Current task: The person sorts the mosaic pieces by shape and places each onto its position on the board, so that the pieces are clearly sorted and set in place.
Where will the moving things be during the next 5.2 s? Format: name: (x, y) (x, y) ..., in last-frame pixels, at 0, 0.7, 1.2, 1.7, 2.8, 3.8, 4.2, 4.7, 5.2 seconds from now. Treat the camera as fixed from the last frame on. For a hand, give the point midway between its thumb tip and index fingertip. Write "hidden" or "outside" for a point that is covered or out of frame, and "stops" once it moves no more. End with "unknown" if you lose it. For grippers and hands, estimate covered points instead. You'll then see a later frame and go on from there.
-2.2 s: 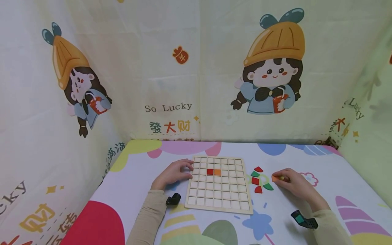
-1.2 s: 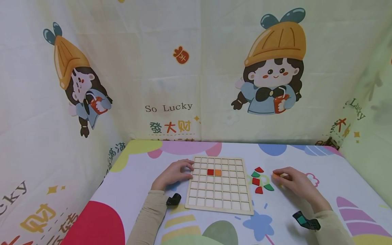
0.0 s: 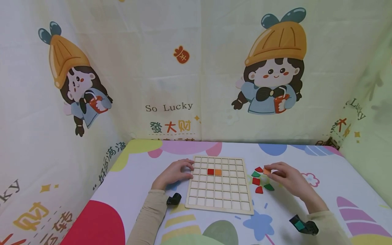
orange square tile: (266, 171) (256, 172) (250, 169) (242, 166) (234, 169) (226, 172) stops
right hand: (267, 173) (256, 174) (250, 172) (241, 168) (233, 170) (225, 174) stops

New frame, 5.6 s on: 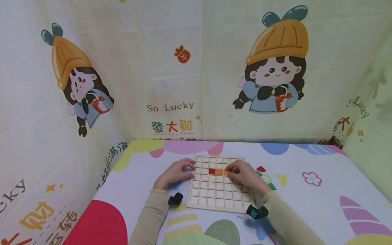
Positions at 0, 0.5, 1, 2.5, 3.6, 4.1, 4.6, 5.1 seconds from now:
right hand: (227, 174) (244, 168) (267, 169) (259, 182) (260, 182) (260, 182) (260, 179) (259, 177)

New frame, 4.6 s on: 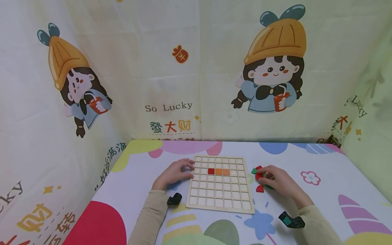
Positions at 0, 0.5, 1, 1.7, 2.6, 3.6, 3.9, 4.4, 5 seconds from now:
red square tile: (258, 176) (257, 175) (255, 174) (247, 167) (236, 169) (234, 172) stops
right hand: (258, 179) (257, 177) (255, 176) (247, 168) (236, 171) (234, 174) stops

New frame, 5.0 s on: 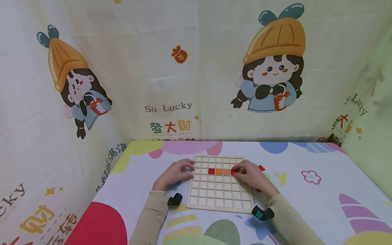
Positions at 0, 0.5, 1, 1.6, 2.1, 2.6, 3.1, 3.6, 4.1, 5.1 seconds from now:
right hand: (234, 174) (233, 174) (233, 174) (234, 173) (248, 173) (267, 179) (268, 182) (269, 187) (269, 187) (268, 184)

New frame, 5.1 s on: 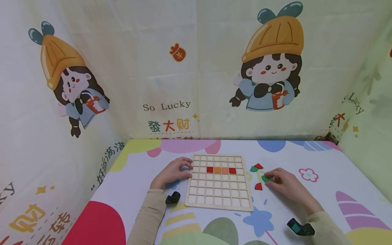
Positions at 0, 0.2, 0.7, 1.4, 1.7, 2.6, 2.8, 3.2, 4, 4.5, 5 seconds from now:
green quarter-circle tile: (265, 179) (264, 178) (262, 176) (254, 173) (247, 169) (235, 164) (234, 165) (229, 167) (220, 170) (213, 175) (211, 175)
right hand: (266, 182) (265, 182) (264, 179) (256, 177) (249, 172) (237, 167) (236, 168) (230, 169) (219, 172) (211, 178) (209, 179)

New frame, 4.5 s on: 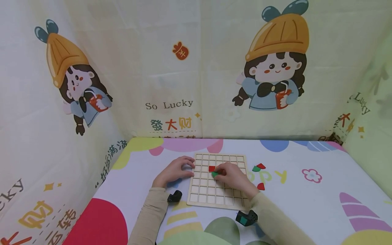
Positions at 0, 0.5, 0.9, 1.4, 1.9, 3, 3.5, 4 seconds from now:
right hand: (213, 177) (211, 178) (213, 177) (214, 177) (213, 177) (217, 176) (247, 172) (264, 175)

